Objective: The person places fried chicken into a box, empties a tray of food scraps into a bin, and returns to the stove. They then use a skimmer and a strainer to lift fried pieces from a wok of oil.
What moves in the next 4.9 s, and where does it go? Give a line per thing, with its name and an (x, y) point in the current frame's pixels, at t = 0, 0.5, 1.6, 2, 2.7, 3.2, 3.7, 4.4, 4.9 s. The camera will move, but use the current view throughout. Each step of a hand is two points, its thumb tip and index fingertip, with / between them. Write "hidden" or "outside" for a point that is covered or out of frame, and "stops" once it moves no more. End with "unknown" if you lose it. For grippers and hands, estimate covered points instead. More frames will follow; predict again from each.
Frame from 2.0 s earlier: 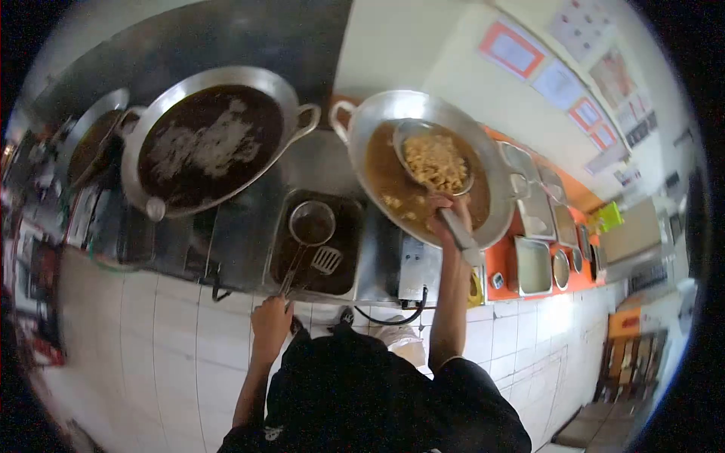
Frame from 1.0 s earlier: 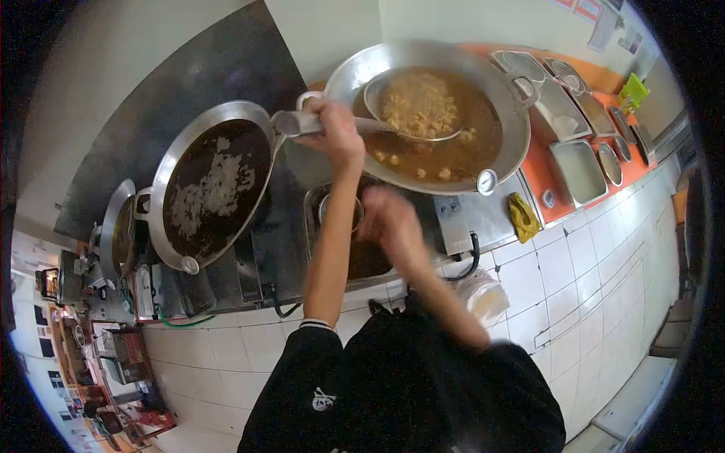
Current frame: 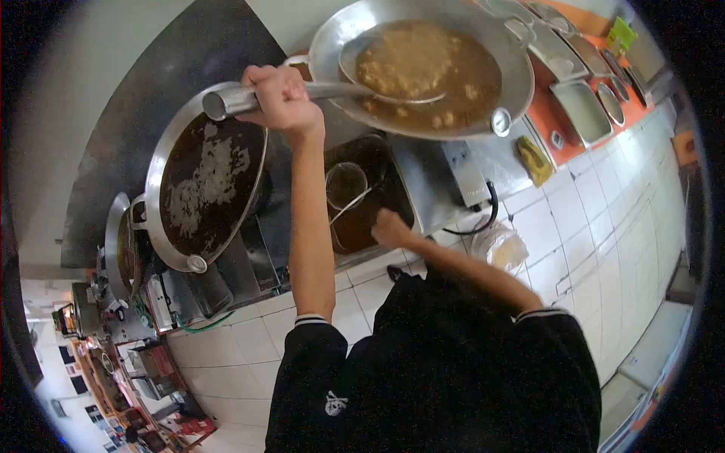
large long-handled steel skimmer: (372, 79) (365, 96) (365, 108) (311, 127) (267, 112) (241, 114) (274, 83) (343, 35) (374, 20)
small round mesh strainer: (347, 187) (344, 183) (365, 220) (384, 206) (392, 213) (399, 207) (404, 192) (461, 101) outside
left hand: (272, 74)/(276, 96) (274, 81)/(277, 105) (250, 75)/(267, 99) (259, 155)/(254, 164) (182, 147)/(198, 151) (162, 150)/(175, 157) (162, 142)/(173, 147) (165, 126)/(176, 135) (192, 137)/(202, 151)
right hand: (376, 230)/(377, 227) (367, 199)/(368, 197) (404, 208)/(417, 204) (455, 268)/(455, 245) (454, 283)/(457, 270) (469, 272)/(468, 261) (464, 261)/(466, 261) (590, 165)/(592, 183) outside

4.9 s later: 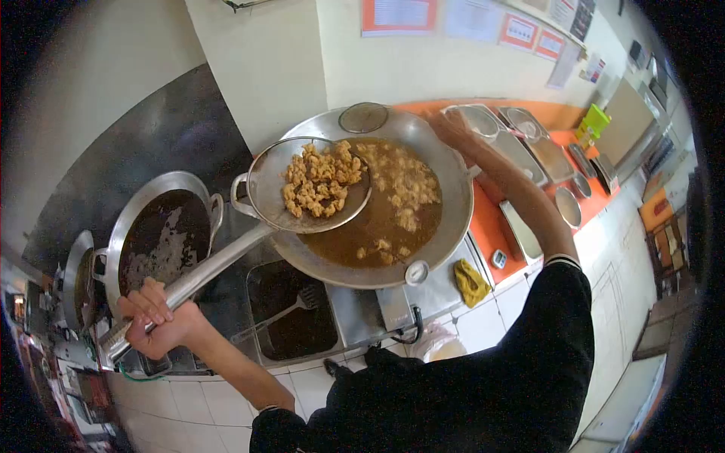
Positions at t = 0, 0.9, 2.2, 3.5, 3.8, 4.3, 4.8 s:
large long-handled steel skimmer: (281, 206) (305, 199) (243, 218) (226, 236) (220, 236) (224, 234) (229, 235)
small round mesh strainer: (367, 118) (389, 185) (317, 148) (347, 238) (327, 246) (364, 230) (361, 138)
left hand: (135, 314)/(142, 320) (162, 309)/(169, 315) (135, 267)/(146, 279) (112, 317)/(125, 321) (113, 310)/(124, 316) (121, 303)/(131, 310) (132, 293)/(143, 302)
right hand: (426, 128)/(424, 119) (454, 188)/(445, 186) (427, 207)/(408, 173) (424, 237)/(413, 236) (416, 245)/(405, 246) (453, 237)/(446, 239) (453, 158)/(438, 144)

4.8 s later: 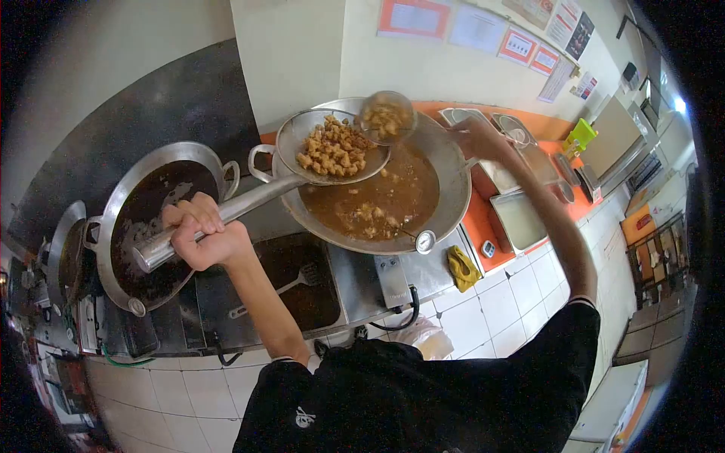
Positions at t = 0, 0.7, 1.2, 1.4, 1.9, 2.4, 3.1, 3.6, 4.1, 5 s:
large long-handled steel skimmer: (306, 164) (318, 154) (312, 132) (319, 125) (318, 133) (314, 152) (307, 169) (316, 174) (329, 170) (306, 160)
small round mesh strainer: (389, 119) (392, 96) (406, 146) (391, 146) (359, 174) (333, 202) (432, 144) (347, 139) (432, 102) (388, 200)
left hand: (183, 216)/(191, 229) (179, 200)/(187, 214) (154, 187)/(163, 201) (158, 184)/(167, 198) (168, 197)/(179, 207) (172, 207)/(181, 220) (178, 214)/(186, 228) (182, 223)/(189, 238) (183, 228)/(190, 240) (153, 241)/(162, 250)
right hand: (464, 143)/(452, 130) (457, 165)/(453, 143) (441, 173)/(440, 169) (429, 168)/(429, 167) (418, 184)/(410, 185) (411, 204)/(401, 207) (500, 155)/(495, 156) (414, 184)/(401, 156) (478, 163)/(476, 146) (464, 203)/(454, 203)

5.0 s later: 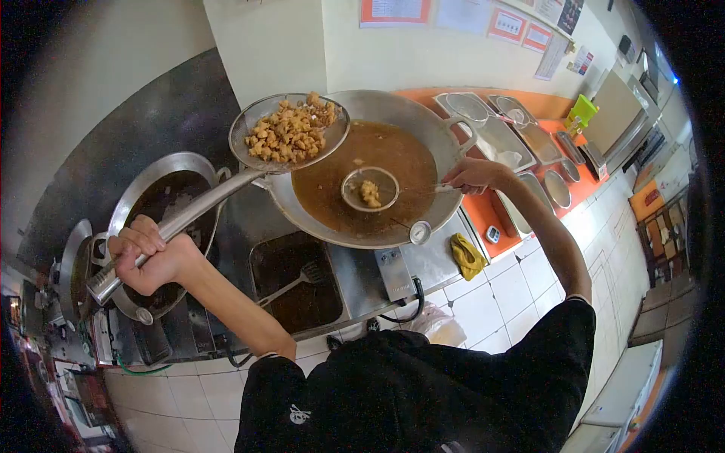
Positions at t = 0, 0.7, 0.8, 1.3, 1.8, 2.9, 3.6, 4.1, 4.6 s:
large long-handled steel skimmer: (263, 154) (260, 148) (253, 143) (251, 153) (227, 145) (240, 157) (290, 161) hidden hidden
small round mesh strainer: (373, 189) (370, 155) (359, 158) (368, 154) (399, 106) (309, 120) (305, 97) hidden hidden
left hand: (123, 248)/(132, 256) (119, 247)/(129, 254) (113, 244)/(122, 253) (119, 249)/(127, 258) (102, 232)/(111, 242) (99, 243)/(115, 244) (75, 260)/(98, 255) unknown
right hand: (455, 186)/(444, 187) (418, 170)/(414, 167) (414, 172)/(407, 170) (431, 171)/(423, 170) (480, 119)/(472, 119) (403, 195)/(407, 179) (388, 191)/(401, 179) unknown

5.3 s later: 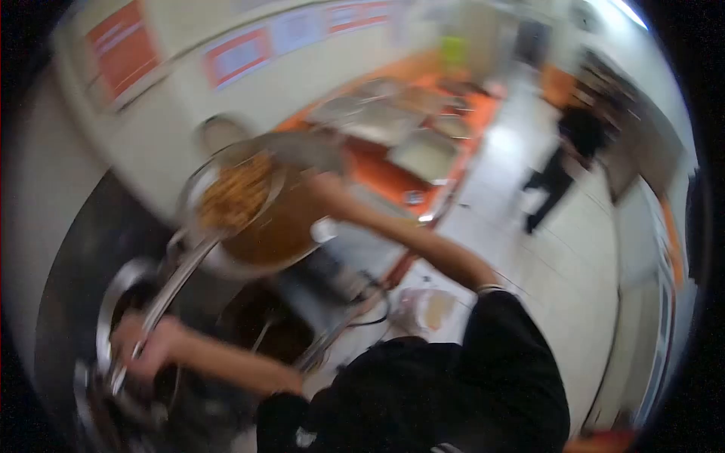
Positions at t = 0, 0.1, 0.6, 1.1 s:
large long-handled steel skimmer: (220, 215) (205, 226) (203, 247) (190, 253)
small round mesh strainer: (227, 138) (239, 169) (232, 157) (254, 152)
left hand: (125, 345)/(134, 337) (129, 351)/(138, 342) (150, 342)/(158, 346) (144, 337)/(152, 339)
right hand: (310, 201)/(313, 193) (314, 202)/(316, 193) (321, 192)/(322, 188) (337, 192)/(337, 190)

